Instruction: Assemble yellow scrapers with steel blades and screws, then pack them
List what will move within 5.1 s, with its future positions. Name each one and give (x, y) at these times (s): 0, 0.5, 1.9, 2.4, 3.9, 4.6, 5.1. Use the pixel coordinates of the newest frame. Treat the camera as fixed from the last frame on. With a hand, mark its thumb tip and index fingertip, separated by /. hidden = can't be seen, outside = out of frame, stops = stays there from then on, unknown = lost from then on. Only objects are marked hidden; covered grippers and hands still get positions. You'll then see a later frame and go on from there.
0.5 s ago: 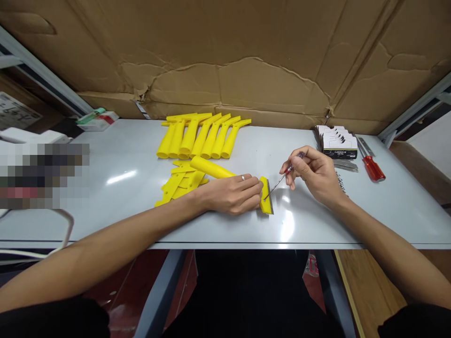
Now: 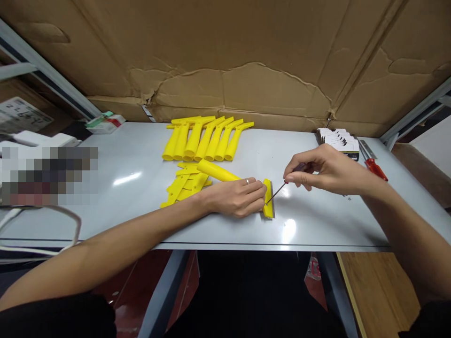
yellow scraper with steel blade: (237, 180) (229, 185) stops
small clear-handled screwdriver: (285, 183) (285, 182) (274, 173) (272, 176) (275, 180) (308, 149) hidden
right hand: (286, 181)/(288, 185) (290, 175)/(286, 182) (270, 162)/(268, 144) (273, 165)/(269, 153) (270, 176)/(263, 158) (312, 136)/(313, 125) (348, 148)/(337, 152)

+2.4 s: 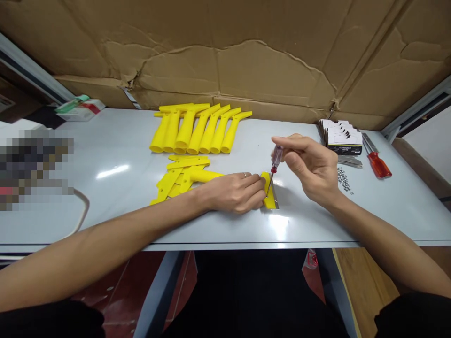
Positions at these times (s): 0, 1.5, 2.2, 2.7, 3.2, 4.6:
small clear-handled screwdriver: (273, 170) (276, 176) (317, 141) (360, 143) hidden (307, 174)
right hand: (281, 158)/(275, 145) (275, 171)/(269, 151) (323, 126)/(324, 113) (354, 141)/(341, 145) (333, 158)/(333, 161) (279, 184)/(263, 184)

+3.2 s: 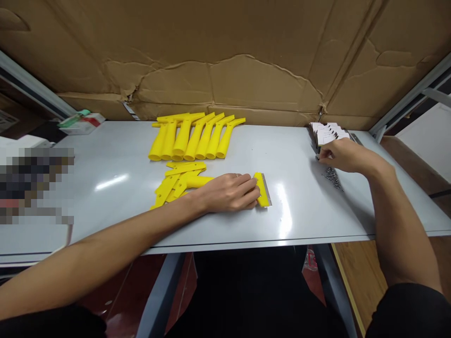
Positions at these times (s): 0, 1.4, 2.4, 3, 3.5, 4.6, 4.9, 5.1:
yellow scraper with steel blade: (220, 183) (220, 185) (223, 180) (221, 182) (227, 183) (234, 201) stops
small clear-handled screwdriver: hidden (296, 174) (328, 149) (316, 152) (290, 174) (280, 164) stops
small metal nut: hidden hidden hidden (308, 179) (275, 199) (257, 181) stops
left hand: (258, 199)/(252, 196) (254, 201)/(254, 202) (256, 188)/(259, 187) (255, 188)/(263, 189) (243, 182)/(244, 173) (258, 181)/(253, 177) (263, 185)/(256, 176) (264, 185)/(256, 176)
right hand: (324, 159)/(323, 162) (271, 185)/(256, 186) (321, 134)/(328, 137) (309, 140)/(316, 144) (289, 161)/(289, 168) (288, 149)/(285, 153) (289, 153)/(285, 157) (290, 156)/(285, 161)

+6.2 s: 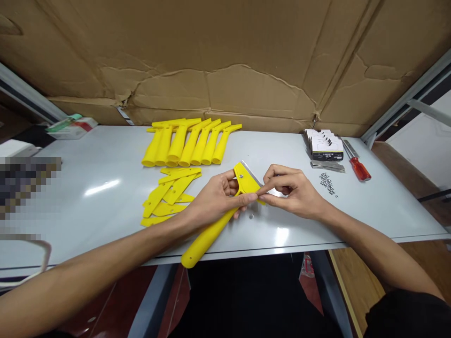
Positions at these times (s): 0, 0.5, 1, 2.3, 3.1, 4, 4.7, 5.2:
yellow scraper with steel blade: (229, 214) (224, 200) (223, 201) (229, 215) (216, 196) (222, 196) stops
small clear-handled screwdriver: (285, 190) (279, 210) (277, 207) (290, 194) (308, 153) (277, 184) (271, 185) (265, 189)
small metal nut: (251, 216) (245, 223) (247, 214) (256, 196) hidden hidden hidden hidden
left hand: (264, 204)/(255, 187) (254, 185)/(242, 175) (254, 186)/(241, 175) (261, 201)/(254, 185) (246, 217)/(247, 206) (250, 221)/(255, 215) (252, 221)/(256, 215) (257, 217)/(256, 213)
right hand: (259, 197)/(257, 197) (261, 217)/(257, 221) (262, 211)/(253, 214) (268, 188)/(260, 189) (324, 132)/(316, 140) (280, 173)/(276, 174) (284, 177)/(266, 159) (276, 179)/(271, 167)

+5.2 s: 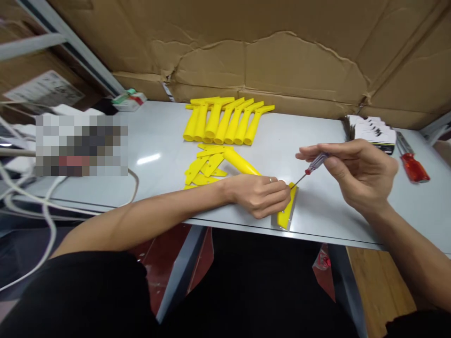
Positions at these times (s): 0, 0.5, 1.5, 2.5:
yellow scraper with steel blade: (255, 174) (253, 172) (253, 159) (261, 157)
small clear-handled screwdriver: (308, 172) (308, 166) (309, 137) (310, 141)
left hand: (286, 201)/(284, 197) (284, 194)/(284, 191) (295, 166)/(290, 167) (296, 171)/(290, 173)
right hand: (321, 163)/(321, 147) (316, 158)/(320, 135) (326, 120)/(313, 118) (317, 131)/(311, 116)

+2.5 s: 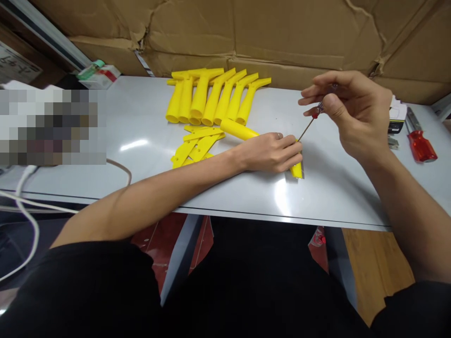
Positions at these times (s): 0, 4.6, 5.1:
small clear-handled screwdriver: (315, 115) (349, 142) (349, 142)

